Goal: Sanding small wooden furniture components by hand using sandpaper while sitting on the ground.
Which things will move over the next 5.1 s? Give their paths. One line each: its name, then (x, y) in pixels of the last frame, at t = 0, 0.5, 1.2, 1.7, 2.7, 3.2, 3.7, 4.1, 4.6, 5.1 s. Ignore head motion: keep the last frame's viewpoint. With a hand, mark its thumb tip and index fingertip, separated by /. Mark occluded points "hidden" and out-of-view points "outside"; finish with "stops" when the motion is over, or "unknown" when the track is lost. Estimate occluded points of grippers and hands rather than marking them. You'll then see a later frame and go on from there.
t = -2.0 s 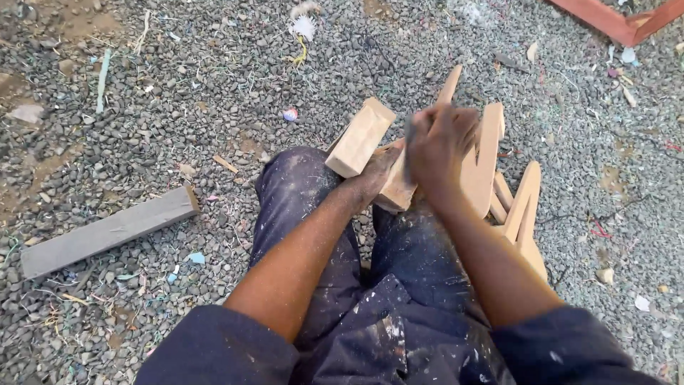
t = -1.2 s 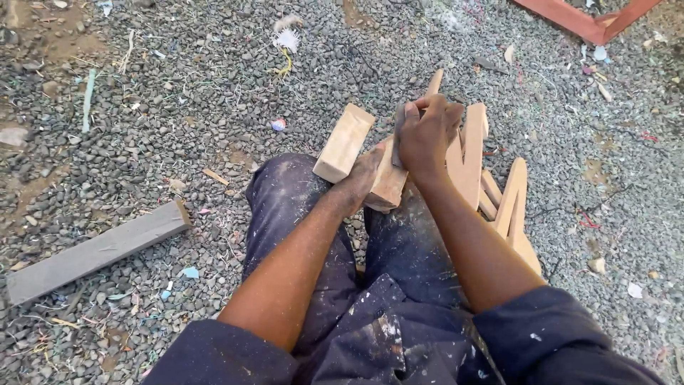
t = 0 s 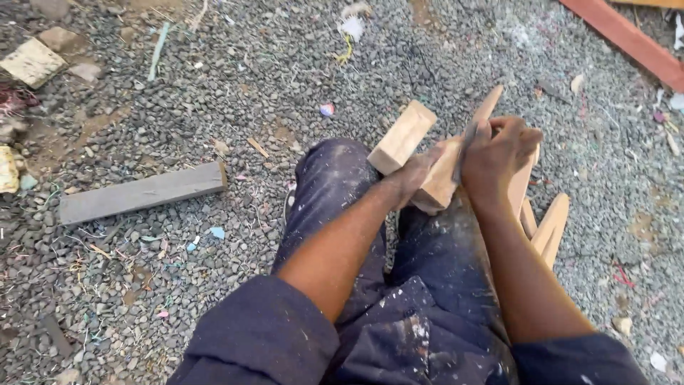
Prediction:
V-shaped wooden furniture leg with two blocks: (423, 156) (418, 155) (419, 159) (421, 160) (408, 154) (389, 138) (374, 133) (378, 137) (387, 148) (388, 150)
folded gray sandpaper with green backing: (464, 153) (433, 186) (433, 194) (473, 156) (468, 192) (439, 237) (427, 247) (423, 245) (426, 244) (429, 244)
left hand: (443, 141)/(444, 155) (445, 144)/(457, 153) (424, 157)/(431, 167) (441, 144)/(448, 167) (433, 147)/(438, 167) (399, 122)/(421, 142) (405, 126)/(410, 124) (406, 127)/(413, 134) (414, 141)/(418, 148) (415, 143)/(420, 147)
right hand: (482, 121)/(494, 126) (437, 150)/(446, 154) (438, 157)/(448, 159) (489, 133)/(500, 134) (494, 150)/(484, 161) (438, 174)/(438, 191) (415, 184)/(399, 189) (422, 182)/(401, 198) (423, 167)/(401, 204) (426, 167)/(402, 201)

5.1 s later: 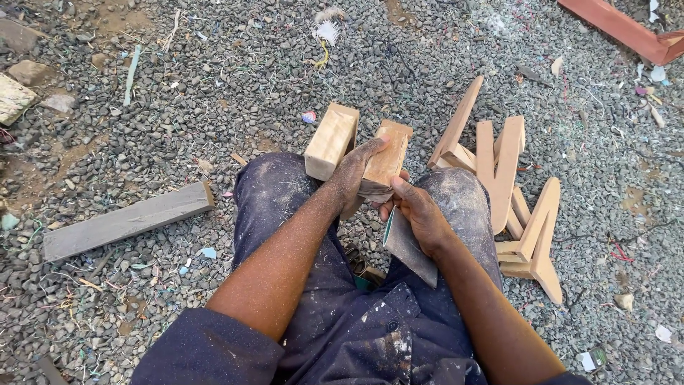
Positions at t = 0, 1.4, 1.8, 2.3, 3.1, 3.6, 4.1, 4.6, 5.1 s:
V-shaped wooden furniture leg with two blocks: (359, 153) (353, 141) (356, 138) (367, 141) (366, 150) (362, 161) (360, 161) (362, 160) (360, 152)
folded gray sandpaper with green backing: (408, 246) (410, 242) (406, 233) (416, 234) (422, 240) (420, 244) (413, 245) stops
left hand: (385, 143)/(394, 146) (355, 113)/(391, 139) (369, 132)/(396, 142) (393, 158)/(393, 141) (391, 141)/(403, 148) (379, 141)/(391, 155) (380, 154)/(388, 159) (381, 156)/(389, 162) (374, 136)/(393, 153)
right hand: (397, 167)/(378, 204) (393, 180)/(376, 199) (406, 170)/(394, 186) (410, 169)/(391, 165) (437, 157)/(383, 166) (417, 168)/(381, 186) (395, 184)/(368, 199) (395, 184)/(380, 203) (406, 185)/(386, 199)

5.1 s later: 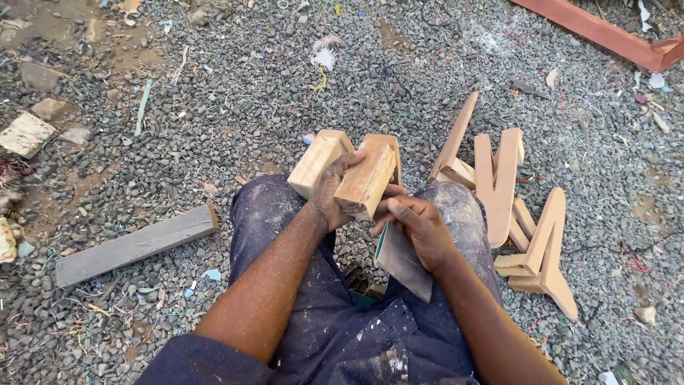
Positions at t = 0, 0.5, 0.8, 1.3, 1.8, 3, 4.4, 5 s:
V-shaped wooden furniture leg with two blocks: (347, 170) (347, 173) (352, 167) (372, 186) (386, 181) (388, 181) (393, 176) (384, 172)
folded gray sandpaper with green backing: (402, 262) (365, 289) (358, 278) (459, 222) (450, 209) (440, 185) (472, 202) (412, 220)
left hand: (360, 154)/(379, 170) (357, 157)/(378, 175) (370, 153)/(383, 166) (375, 171)/(383, 181) (407, 173)/(401, 180) (398, 175)/(410, 190) (409, 180)/(413, 207) (409, 180)/(405, 204)
right hand: (393, 200)/(375, 214) (373, 277)/(366, 255) (351, 313)/(351, 266) (487, 223)/(477, 203) (429, 214)/(465, 208) (413, 200)/(447, 163) (447, 218)/(478, 175) (401, 247)/(405, 202)

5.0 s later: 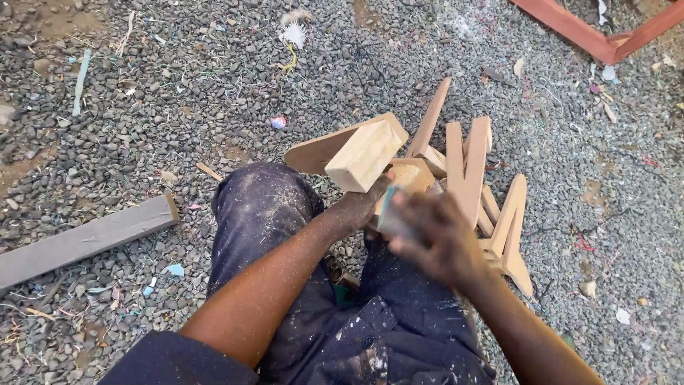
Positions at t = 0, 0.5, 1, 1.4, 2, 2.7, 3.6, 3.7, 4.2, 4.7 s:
V-shaped wooden furniture leg with two blocks: (369, 166) (373, 168) (371, 169) (379, 168) (381, 168) (382, 165) (385, 167) (385, 168) (378, 167) (376, 172)
folded gray sandpaper with green backing: (400, 217) (402, 221) (430, 190) (461, 191) (444, 169) (437, 166) (467, 184) (464, 187) (420, 206) (406, 215)
left hand: (396, 175)/(389, 199) (405, 177)/(395, 193) (394, 170)/(395, 208) (402, 183)/(394, 211) (403, 189)/(394, 214) (398, 189)/(392, 194) (403, 192)/(392, 195) (395, 200)/(401, 194) (398, 174)/(400, 189) (386, 172)/(399, 190)
right hand: (388, 244)/(393, 199) (393, 251)/(393, 210) (415, 214)/(425, 171) (450, 213)/(453, 180) (417, 162)/(414, 139) (412, 163)/(430, 140) (446, 176)/(460, 166) (444, 174)/(467, 143) (396, 224)/(416, 186) (399, 234)/(397, 206)

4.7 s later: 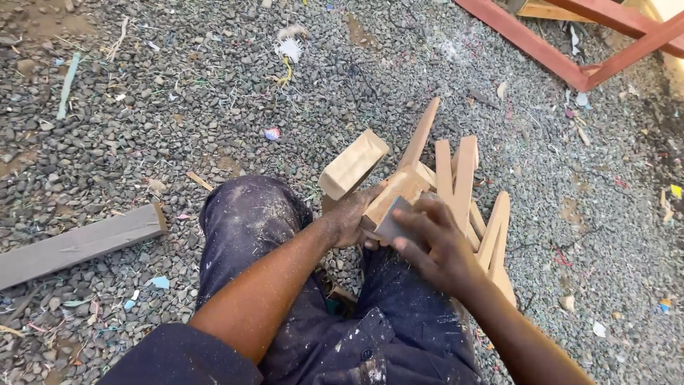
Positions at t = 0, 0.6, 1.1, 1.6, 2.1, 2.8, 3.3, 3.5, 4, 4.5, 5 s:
V-shaped wooden furniture leg with two blocks: (372, 182) (368, 183) (362, 184) (365, 186) (364, 188) (360, 187) (358, 187) (356, 183) (358, 188) (360, 190) (354, 190)
folded gray sandpaper with green backing: (401, 225) (411, 198) (408, 227) (410, 194) (387, 226) (399, 186) (400, 175) (379, 200) (401, 178) (408, 182) (409, 217)
left hand: (382, 182)/(394, 200) (384, 177)/(392, 206) (378, 170)/(395, 190) (384, 178)/(394, 194) (378, 176)/(390, 194) (391, 176)/(390, 182) (394, 178)/(389, 199) (381, 179)/(384, 189) (377, 179)/(383, 193) (377, 179)/(386, 195) (377, 176)/(387, 203)
right hand: (393, 243)/(392, 215) (404, 209)/(415, 186) (398, 212)/(417, 190) (411, 167)/(427, 161) (387, 193)/(400, 194) (412, 158)/(418, 165) (417, 148)/(420, 153) (386, 166)/(395, 175) (416, 147)/(422, 155) (421, 153)/(429, 162) (416, 190)/(427, 185)

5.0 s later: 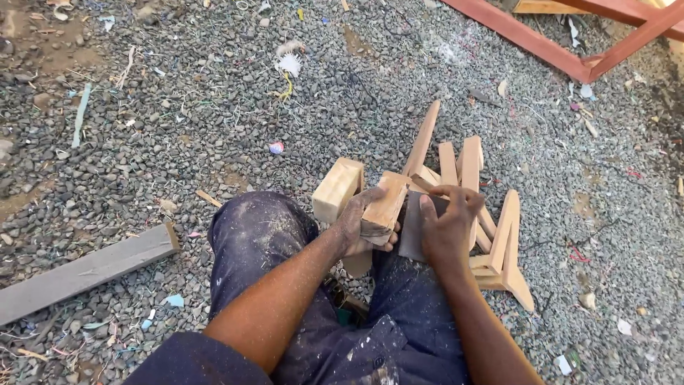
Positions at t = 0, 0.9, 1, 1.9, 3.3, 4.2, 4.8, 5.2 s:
V-shaped wooden furniture leg with two blocks: (361, 201) (369, 200) (370, 199) (377, 198) (377, 196) stops
folded gray sandpaper with green backing: (418, 226) (439, 239) (440, 241) (427, 239) (429, 225) (419, 213) (415, 222) (399, 243)
left hand: (383, 186)/(395, 213) (381, 182)/(398, 214) (382, 184)/(400, 215) (394, 185)/(403, 211) (397, 192)/(402, 209) (404, 198)/(400, 222) (392, 190)/(402, 218) (393, 193)/(399, 216)
right hand: (422, 199)/(433, 193) (462, 212)/(468, 205) (459, 210)/(464, 203) (431, 215)/(447, 214) (431, 221)/(436, 195) (399, 229)/(414, 196) (396, 238)/(415, 200) (382, 262)/(394, 221)

